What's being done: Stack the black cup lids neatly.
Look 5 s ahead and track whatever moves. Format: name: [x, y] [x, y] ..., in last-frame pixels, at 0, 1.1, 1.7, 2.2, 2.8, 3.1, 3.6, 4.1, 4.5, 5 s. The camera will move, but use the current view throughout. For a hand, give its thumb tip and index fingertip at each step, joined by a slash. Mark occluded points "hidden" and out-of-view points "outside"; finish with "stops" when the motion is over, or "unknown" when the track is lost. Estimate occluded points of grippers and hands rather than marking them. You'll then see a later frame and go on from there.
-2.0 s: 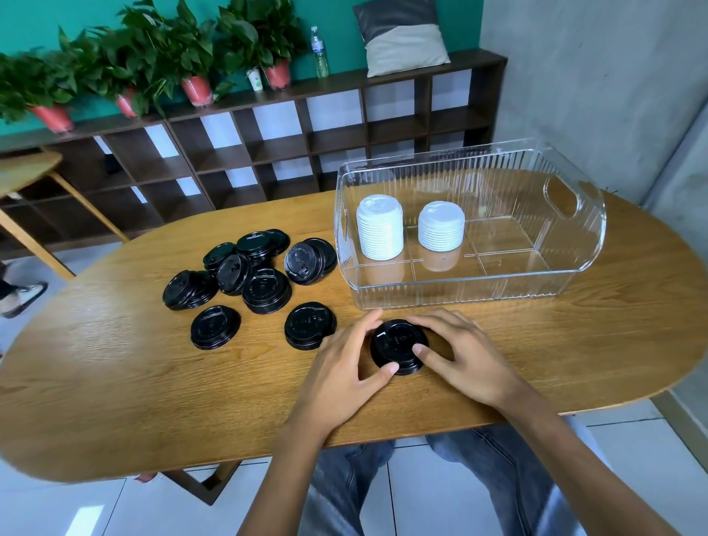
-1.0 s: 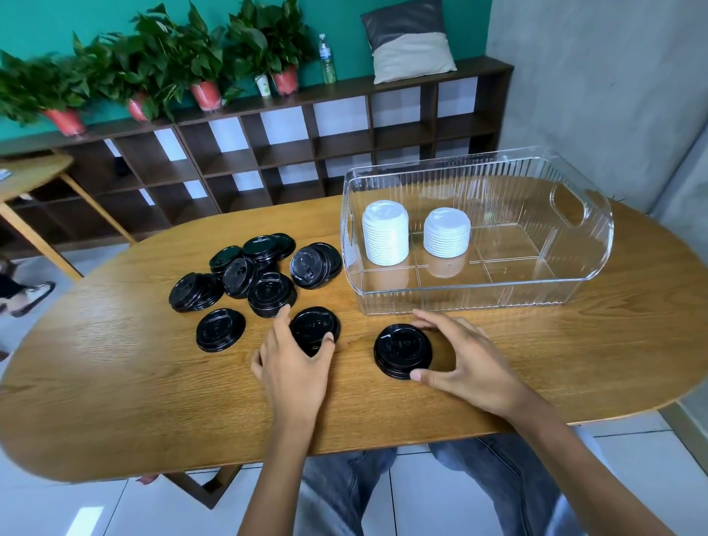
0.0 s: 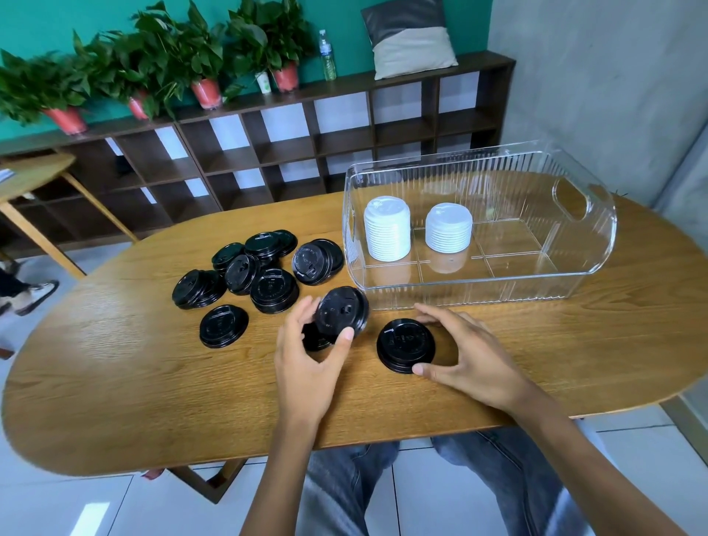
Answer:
black cup lid: [342, 313] [402, 340] [400, 337] [398, 338] [404, 341] stops
left hand: [349, 328]/[312, 293] [391, 360]/[378, 310] [399, 361]/[385, 305] [396, 363]/[387, 305] [396, 369]/[381, 302] [398, 365]/[388, 306] [398, 365]/[388, 306] [396, 364]/[392, 307] [320, 319]/[280, 297] [328, 340]/[302, 298]
right hand: [414, 369]/[416, 303] [411, 371]/[413, 304] [411, 371]/[414, 302] [411, 369]/[414, 303] [414, 359]/[414, 304] [413, 354]/[413, 307] [412, 358]/[413, 312] stops

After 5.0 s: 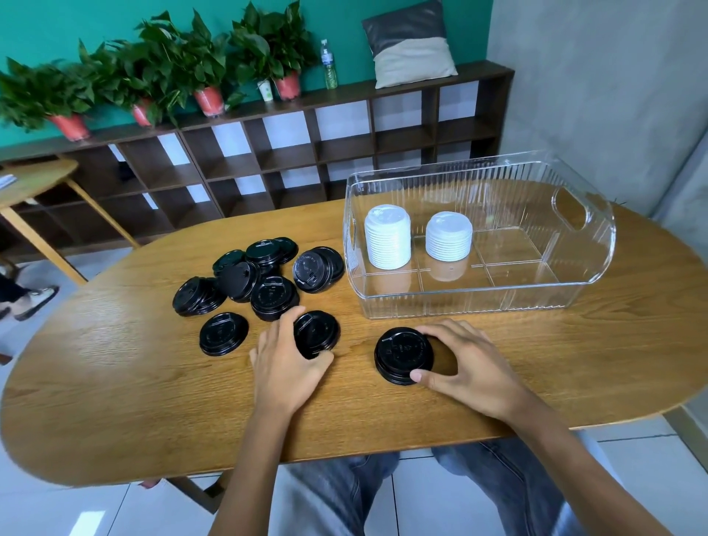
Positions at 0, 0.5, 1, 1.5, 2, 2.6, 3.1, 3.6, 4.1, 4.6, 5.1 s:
black cup lid: [315, 333] [328, 335] [388, 346] [402, 350] [401, 352] [401, 350] [401, 350] [401, 350] [401, 350] [401, 350] hidden
black cup lid: [274, 295] [274, 295] [274, 295] [274, 295] [274, 295] [274, 295] [275, 296] [335, 350] [338, 358] [346, 349] [397, 347]
left hand: [329, 348]/[303, 306] [335, 353]/[302, 304] [392, 372]/[363, 310] [402, 378]/[381, 314] [399, 378]/[382, 316] [261, 317]/[246, 299] [289, 311]/[252, 283] [354, 369]/[311, 319] [356, 377]/[317, 309] [358, 376]/[320, 312] [408, 384]/[377, 315]
right hand: [410, 371]/[413, 325] [411, 371]/[413, 325] [418, 356]/[416, 315] [423, 352]/[414, 321] [419, 357]/[411, 325] [410, 374]/[411, 323] [410, 375]/[409, 325] [411, 374]/[409, 325] [411, 375]/[410, 325] [410, 376]/[409, 323] [423, 346]/[414, 321]

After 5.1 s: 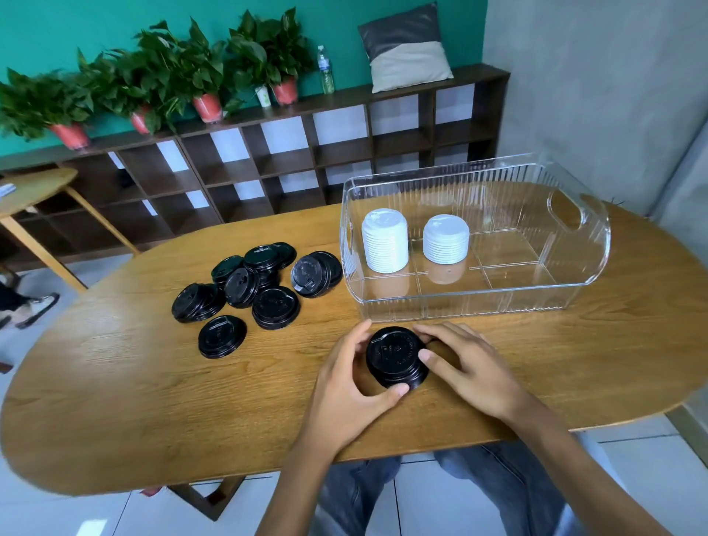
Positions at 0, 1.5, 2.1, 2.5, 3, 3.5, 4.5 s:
black cup lid: [275, 306] [278, 307] [280, 314] [326, 352] [320, 353] [317, 353] [396, 351]
left hand: [406, 388]/[374, 319] [291, 321]/[255, 288] [296, 331]/[254, 305] [328, 377]/[311, 310] [321, 368]/[304, 306] [324, 372]/[304, 311] [397, 377]/[377, 313]
right hand: [420, 350]/[412, 324] [409, 379]/[408, 325] [409, 377]/[410, 325] [409, 376]/[410, 325] [410, 376]/[408, 325] [409, 377]/[408, 325] [424, 355]/[412, 323]

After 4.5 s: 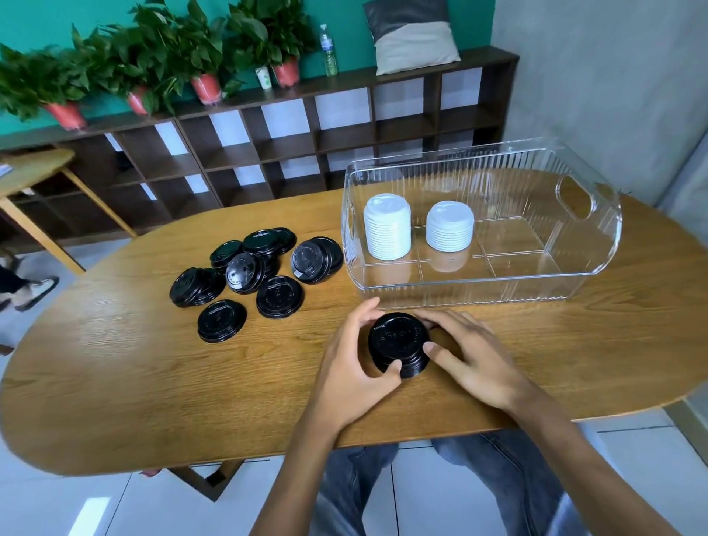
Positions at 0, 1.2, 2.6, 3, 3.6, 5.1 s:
black cup lid: [280, 296] [280, 296] [311, 333] [330, 345] [335, 345] [400, 337]
left hand: [397, 364]/[378, 300] [404, 366]/[386, 301] [334, 349]/[291, 299] [330, 368]/[315, 306] [340, 365]/[314, 308] [410, 364]/[379, 306]

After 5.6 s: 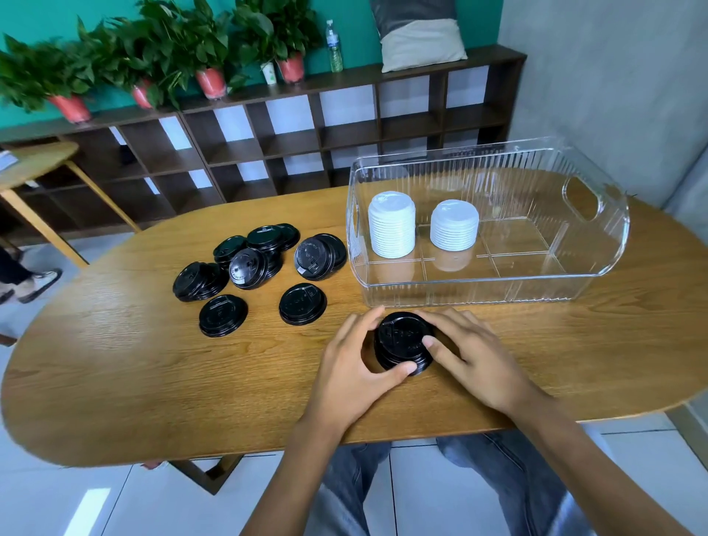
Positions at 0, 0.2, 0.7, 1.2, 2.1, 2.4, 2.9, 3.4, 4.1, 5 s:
black cup lid: [302, 303] [302, 303] [305, 303] [315, 322] [328, 330] [332, 329] [403, 327] [404, 334] stops
black cup lid: [222, 315] [222, 315] [222, 315] [222, 315] [222, 315] [222, 315] [222, 315] [222, 315] [222, 315] [240, 317]
left hand: [412, 365]/[386, 307] [412, 365]/[390, 309] [325, 312]/[289, 281] [338, 327]/[295, 290] [332, 347]/[314, 288] [344, 342]/[314, 287] [406, 354]/[372, 294] [407, 359]/[383, 300] [408, 359]/[385, 299] [254, 328]/[224, 307]
right hand: [426, 338]/[413, 312] [429, 336]/[414, 310] [416, 356]/[418, 299] [414, 360]/[417, 304] [414, 359]/[416, 305] [414, 360]/[416, 306] [438, 326]/[418, 304] [428, 334]/[416, 308] [426, 336]/[413, 309] [422, 345]/[415, 305]

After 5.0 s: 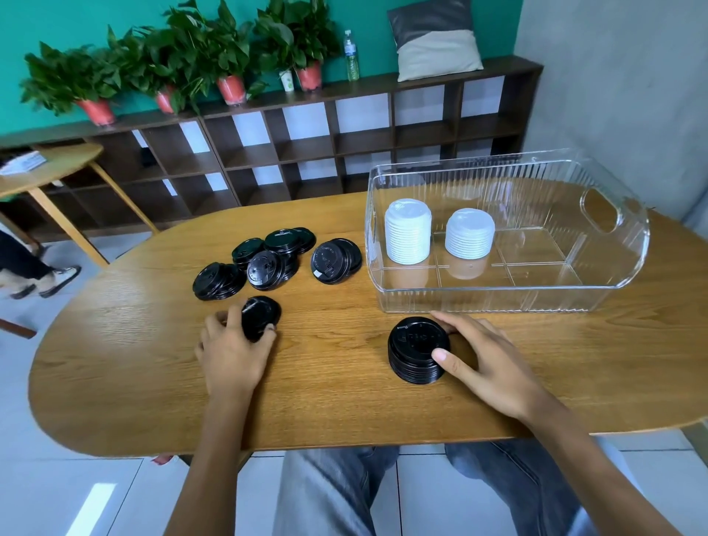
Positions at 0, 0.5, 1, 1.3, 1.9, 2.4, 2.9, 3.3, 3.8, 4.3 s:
black cup lid: [258, 317] [344, 350] [341, 351] [341, 355] [341, 355] [346, 353] [418, 337] [424, 339] stops
left hand: [270, 328]/[242, 307] [335, 376]/[319, 307] [351, 368]/[326, 306] [342, 376]/[327, 309] [344, 380]/[325, 307] [350, 371]/[323, 308] [412, 354]/[387, 297] [419, 363]/[400, 302] stops
right hand: [438, 351]/[430, 311] [432, 358]/[430, 313] [431, 361]/[430, 311] [432, 362]/[430, 312] [431, 361]/[429, 315] [431, 360]/[428, 313] [452, 336]/[434, 311] [443, 336]/[429, 315] [447, 336]/[432, 324] [441, 344]/[428, 313]

